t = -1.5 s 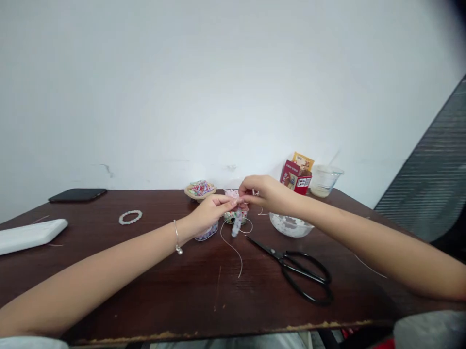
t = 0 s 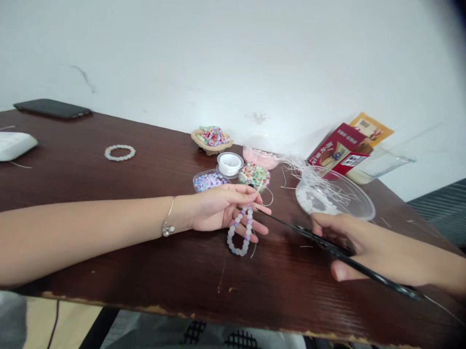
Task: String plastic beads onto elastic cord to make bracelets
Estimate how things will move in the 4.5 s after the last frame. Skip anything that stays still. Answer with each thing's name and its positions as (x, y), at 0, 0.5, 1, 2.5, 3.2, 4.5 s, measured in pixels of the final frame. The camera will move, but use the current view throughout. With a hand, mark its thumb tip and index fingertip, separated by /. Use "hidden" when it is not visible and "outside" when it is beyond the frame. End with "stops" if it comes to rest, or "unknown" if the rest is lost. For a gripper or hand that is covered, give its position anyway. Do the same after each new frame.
black scissors: (309, 245) (313, 240) (309, 236) (289, 227) (286, 218) (337, 243)
left hand: (260, 196)/(259, 203) (260, 200)/(264, 210) (260, 201)/(265, 211) (257, 204)/(262, 211) (255, 206)/(249, 208) (233, 232)/(226, 218)

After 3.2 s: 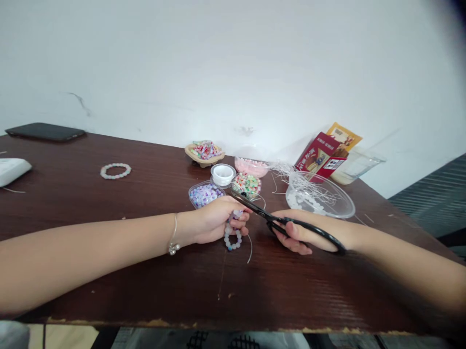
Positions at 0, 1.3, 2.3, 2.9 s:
purple and white bead bracelet: (233, 233) (235, 237) (170, 180) (185, 212)
black scissors: (277, 222) (327, 242) stops
left hand: (250, 213)/(244, 215) (231, 240)/(223, 227) (223, 196)/(251, 134) (245, 239)/(238, 242)
right hand: (286, 233)/(286, 244) (332, 254)/(327, 251) (276, 279)/(250, 280) (279, 284)/(271, 299)

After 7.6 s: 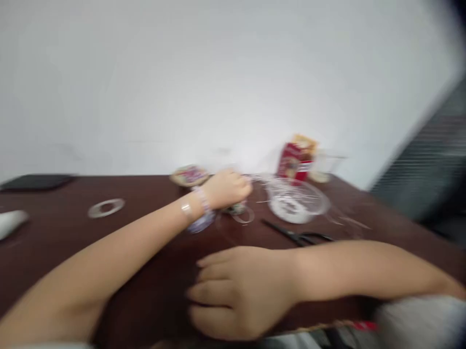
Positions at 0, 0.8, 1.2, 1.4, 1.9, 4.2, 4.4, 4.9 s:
purple and white bead bracelet: (203, 202) (192, 194) (187, 190) (190, 195) (187, 191) hidden hidden hidden
left hand: (272, 185)/(274, 194) (230, 155)/(229, 162) (228, 152)/(225, 157) (230, 154)/(227, 160) (234, 173)/(228, 179) unknown
right hand: outside/(209, 339) (201, 319)/(191, 301) (202, 301)/(170, 278) (205, 250)/(179, 223) (212, 220)/(209, 206) (203, 217)/(220, 210) (201, 215)/(213, 208) (211, 206)/(215, 203)

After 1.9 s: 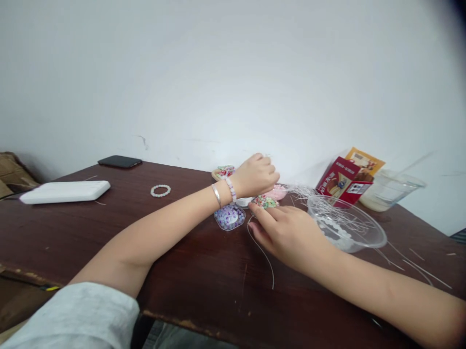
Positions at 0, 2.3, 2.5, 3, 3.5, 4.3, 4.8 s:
purple and white bead bracelet: (230, 189) hidden hidden hidden (230, 190) (231, 189) (245, 190)
right hand: (254, 223)/(251, 208) (248, 218)/(262, 215) (246, 215)/(256, 211) (256, 209)/(258, 207) (296, 185)/(270, 186) (352, 199)/(330, 204) (285, 200)/(284, 187)

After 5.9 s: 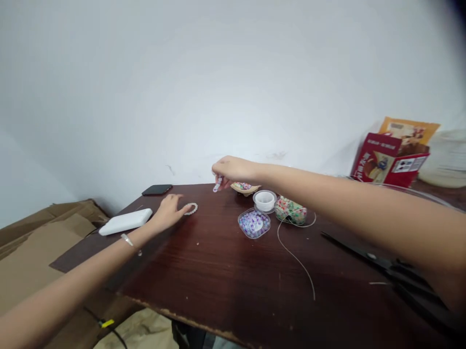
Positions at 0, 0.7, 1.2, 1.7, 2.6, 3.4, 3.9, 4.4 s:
purple and white bead bracelet: (218, 184) (246, 218) (294, 223) hidden hidden hidden hidden hidden
white bead bracelet with green accent: (189, 208) (236, 209) (217, 216) (223, 198) (229, 179) (211, 172) (239, 184) hidden
left hand: (192, 207)/(190, 202) (237, 196)/(245, 200) (266, 225)/(259, 167) unknown
right hand: (214, 175)/(217, 186) (242, 205)/(244, 205) (287, 215)/(288, 211) (289, 232)/(272, 208) (289, 299)/(300, 302) (293, 295)/(303, 299) (270, 214)/(276, 206) (249, 160)/(252, 159)

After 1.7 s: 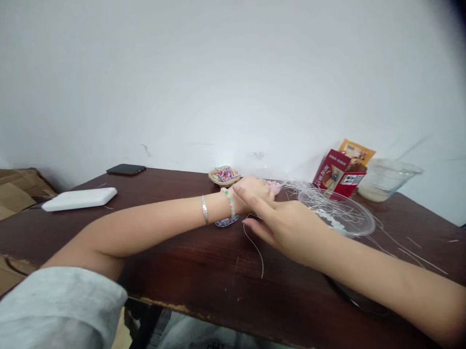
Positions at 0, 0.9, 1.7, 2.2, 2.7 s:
white bead bracelet with green accent: (198, 184) (207, 168) (190, 157) (216, 174) hidden
right hand: (251, 219)/(242, 198) (239, 273)/(248, 275) (244, 270)/(251, 273) (237, 201)/(245, 196) (230, 152)/(233, 152)

